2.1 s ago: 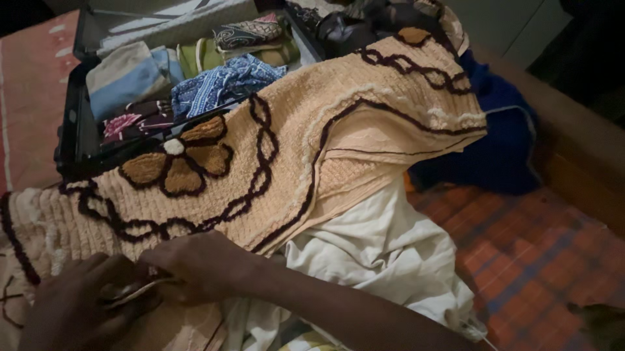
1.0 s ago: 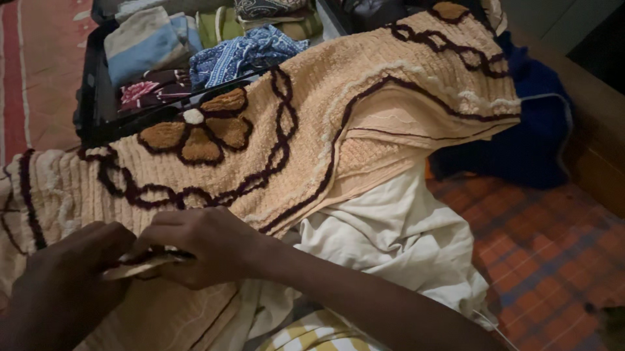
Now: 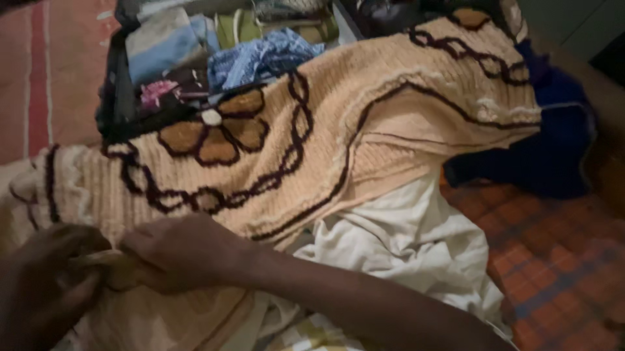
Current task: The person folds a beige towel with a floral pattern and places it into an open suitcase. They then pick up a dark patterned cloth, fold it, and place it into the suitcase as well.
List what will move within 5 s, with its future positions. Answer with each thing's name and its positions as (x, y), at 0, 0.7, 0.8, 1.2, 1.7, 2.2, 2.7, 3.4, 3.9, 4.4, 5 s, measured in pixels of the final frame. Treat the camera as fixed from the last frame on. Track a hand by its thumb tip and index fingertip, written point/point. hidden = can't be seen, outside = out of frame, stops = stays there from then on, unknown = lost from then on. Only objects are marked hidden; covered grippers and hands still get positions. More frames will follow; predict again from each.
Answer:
left hand: (98, 273)/(97, 250) (82, 233)/(60, 250) (74, 240)/(57, 252) (62, 241)/(50, 254) (99, 162)/(75, 160) (60, 147)/(48, 156) (96, 139)/(82, 153) (90, 136)/(60, 150) (85, 140)/(50, 157) (57, 155)/(11, 157) (38, 158)/outside
right hand: (131, 275)/(134, 249) (113, 271)/(104, 258) (104, 275)/(102, 264) (97, 313)/(93, 290) (94, 300)/(101, 288) (96, 295)/(101, 286) (123, 210)/(123, 178) (140, 167)/(147, 147) (120, 159)/(121, 134) (68, 197)/(67, 151) (62, 203)/(53, 149)

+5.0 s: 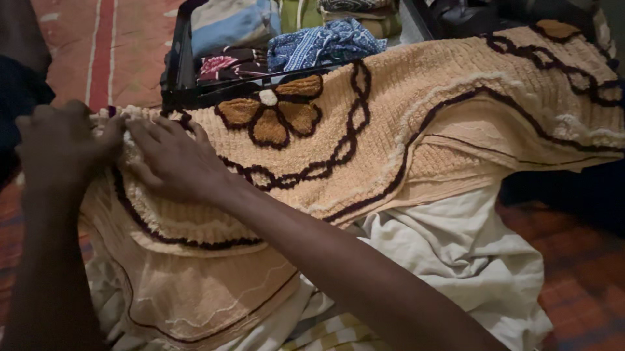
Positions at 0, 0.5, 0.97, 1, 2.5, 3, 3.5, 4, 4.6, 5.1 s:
beige towel with brown floral pattern: (353, 148) (350, 149) (346, 154) (346, 154) (354, 162) (356, 162) (356, 160) (357, 164) (360, 162) (358, 168)
left hand: (117, 122)/(77, 121) (115, 121)/(84, 131) (106, 118)/(98, 139) (106, 118)/(98, 136) (415, 188)/(388, 151) (424, 172)/(417, 156) (472, 165)/(471, 120) (483, 178)/(499, 120) (494, 153)/(498, 110) (522, 166)/(524, 114)
right hand: (133, 165)/(132, 115) (134, 166)/(135, 123) (155, 165)/(168, 126) (159, 163)/(172, 125) (430, 148)/(447, 102) (470, 160)/(474, 142) (533, 136)/(545, 121) (506, 157)/(521, 126) (519, 155)/(528, 145) (571, 147)/(582, 143)

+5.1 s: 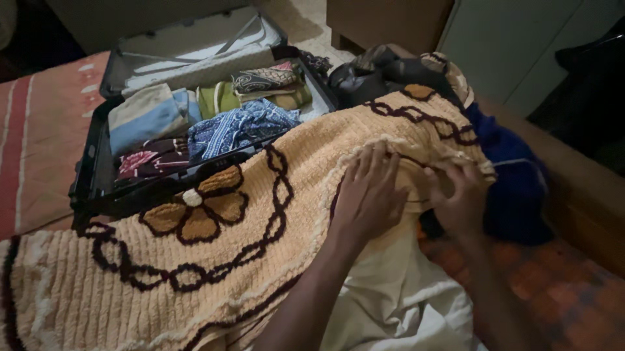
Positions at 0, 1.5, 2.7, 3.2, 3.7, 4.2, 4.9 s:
beige towel with brown floral pattern: (275, 226) (278, 217) (267, 215) (266, 218) (268, 218) stops
left hand: (404, 194)/(394, 152) (385, 163)/(385, 141) (335, 112)/(368, 141) (309, 147)/(316, 148) (293, 161)/(287, 140) (326, 162)/(326, 157) (302, 173)/(321, 176)
right hand: (436, 169)/(442, 164) (464, 117)/(465, 131) (369, 148)/(376, 127) (348, 173)/(345, 150) (363, 143)/(368, 130) (338, 173)/(362, 126) (308, 196)/(310, 185)

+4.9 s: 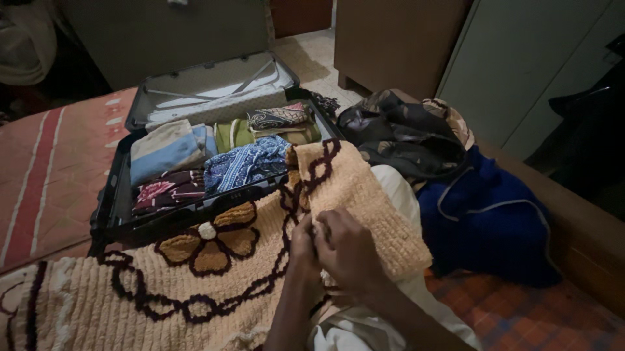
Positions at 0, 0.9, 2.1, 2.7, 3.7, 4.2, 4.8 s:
beige towel with brown floral pattern: (278, 253) (281, 252) (298, 252) (279, 252) (275, 259) (275, 257) (291, 255)
left hand: (311, 205)/(330, 209) (327, 206)/(315, 197) (313, 137)/(288, 129) (342, 176)/(336, 149) (335, 206)/(327, 174) (339, 209)/(330, 178) (302, 185)/(285, 155)
right hand: (318, 229)/(321, 219) (363, 206)/(381, 198) (355, 211)/(383, 199) (335, 218)/(353, 180) (338, 214)/(344, 185) (320, 178)/(325, 160) (327, 190)/(331, 161)

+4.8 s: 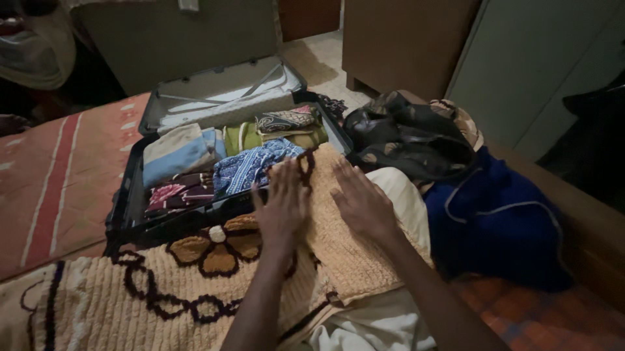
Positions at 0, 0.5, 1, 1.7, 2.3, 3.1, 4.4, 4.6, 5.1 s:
beige towel with brown floral pattern: (298, 258) (307, 258) (304, 261) (302, 261) (310, 257) (314, 258) (381, 247) (384, 246) (332, 264)
left hand: (308, 189)/(291, 160) (325, 198)/(316, 171) (290, 203)/(274, 211) (311, 214)/(309, 226) (320, 227)/(314, 234) (318, 231)/(289, 218) (384, 223)/(380, 199) (374, 220)/(369, 200) (276, 198)/(325, 199)
right hand: (333, 194)/(337, 165) (335, 193)/(337, 166) (334, 192)/(338, 166) (336, 192)/(340, 164) (335, 192)/(339, 165) (337, 191)/(348, 182) (414, 169)/(442, 165) (416, 166)/(426, 168) (353, 212)/(337, 201)

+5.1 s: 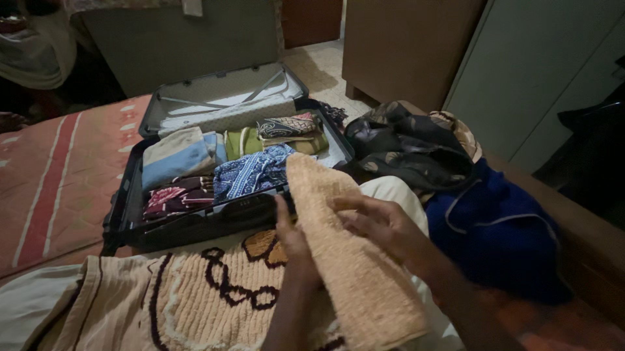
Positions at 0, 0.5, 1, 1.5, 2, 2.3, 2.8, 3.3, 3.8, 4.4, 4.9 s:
beige towel with brown floral pattern: (332, 268) (322, 270) (344, 260) (362, 257) (356, 261) (368, 253) (360, 254) stops
left hand: (277, 201)/(325, 204) (294, 196)/(308, 194) (316, 179)/(344, 175) (338, 175)/(334, 179) (337, 196)/(318, 209) (360, 182)/(352, 178) (351, 182)/(341, 191) (364, 193)/(343, 179) (384, 219)/(364, 190) (375, 222)/(353, 190) (375, 188)/(366, 159)
right hand: (353, 216)/(338, 205) (352, 200)/(361, 201) (380, 170)/(368, 182) (396, 172)/(399, 175) (381, 190)/(397, 182) (406, 178)/(419, 176) (392, 184)/(427, 152) (372, 205)/(383, 177) (361, 194)/(354, 178) (360, 195)/(350, 179) (383, 177)/(384, 155)

